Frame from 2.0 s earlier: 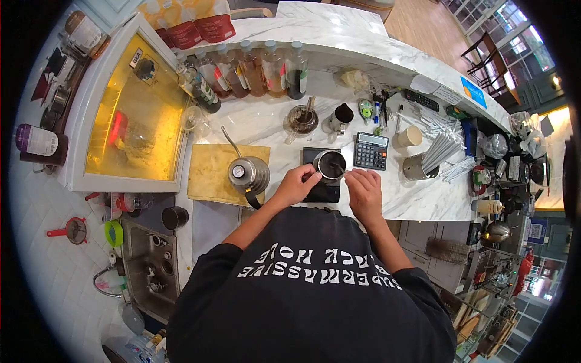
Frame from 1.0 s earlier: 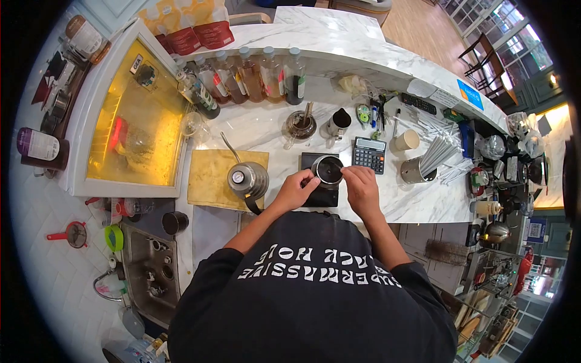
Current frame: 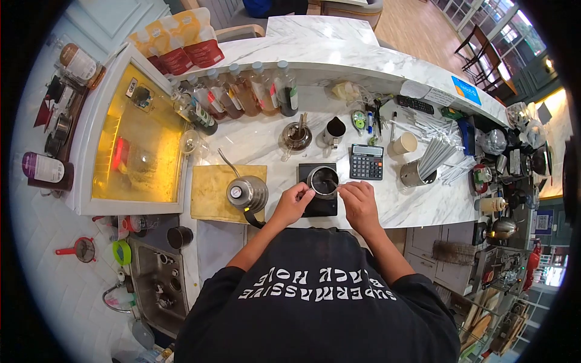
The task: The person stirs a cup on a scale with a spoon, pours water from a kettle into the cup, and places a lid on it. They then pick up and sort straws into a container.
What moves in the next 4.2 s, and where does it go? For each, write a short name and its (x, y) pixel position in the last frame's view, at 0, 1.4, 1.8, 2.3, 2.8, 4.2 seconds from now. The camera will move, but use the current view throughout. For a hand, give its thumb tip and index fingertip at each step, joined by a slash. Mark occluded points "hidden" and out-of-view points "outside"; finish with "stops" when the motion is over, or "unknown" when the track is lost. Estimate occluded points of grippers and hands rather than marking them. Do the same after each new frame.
metal spoon: (333, 184) (336, 172) stops
right hand: (345, 195)/(339, 186) (346, 180)/(341, 173) stops

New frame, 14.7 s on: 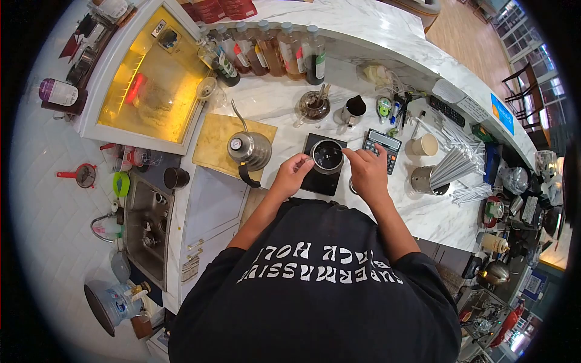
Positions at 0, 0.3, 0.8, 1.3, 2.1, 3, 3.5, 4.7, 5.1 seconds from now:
metal spoon: (340, 149) (341, 153) (347, 155) (368, 118) (361, 96) stops
steel gooseneck kettle with black handle: (249, 150) (249, 150) (249, 150) (249, 150) (249, 150) (249, 150) (249, 151) (279, 201) (324, 237)
left hand: (311, 159)/(312, 163) (311, 163)/(311, 159) (300, 166)/(292, 147) (292, 154)/(287, 145) (292, 148)/(290, 146) (264, 187)/(264, 181) (204, 177)/(207, 173) (235, 172)/(237, 169) (275, 175)/(276, 165)
right hand: (355, 159)/(345, 149) (356, 162)/(347, 153) (363, 165)/(359, 157) (386, 122)/(382, 121) (362, 100)/(365, 95) (308, 182)/(314, 162) (239, 176)/(249, 167) (272, 232)/(279, 242) (321, 266)/(327, 280)

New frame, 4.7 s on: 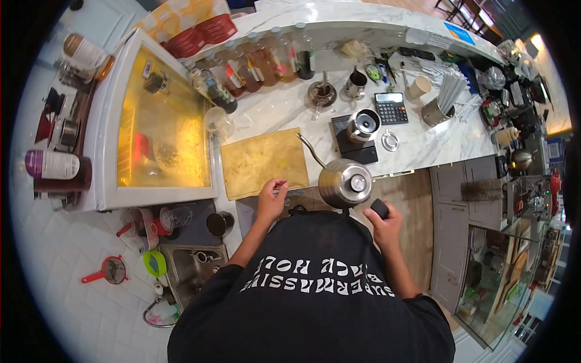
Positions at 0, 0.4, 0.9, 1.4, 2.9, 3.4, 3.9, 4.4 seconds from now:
steel gooseneck kettle with black handle: (345, 183) (399, 190) (414, 174) (419, 167) (430, 158) (434, 164) (427, 164) (428, 155)
left hand: (285, 182)/(284, 180) (322, 168)/(318, 158) (322, 160)/(315, 149) stops
right hand: (363, 206)/(373, 212) (417, 208)/(427, 218) (433, 185)/(442, 194) (436, 177)/(447, 184) (452, 169)/(462, 176) (455, 174)/(463, 179) (449, 173)/(458, 179) (450, 166)/(459, 171)

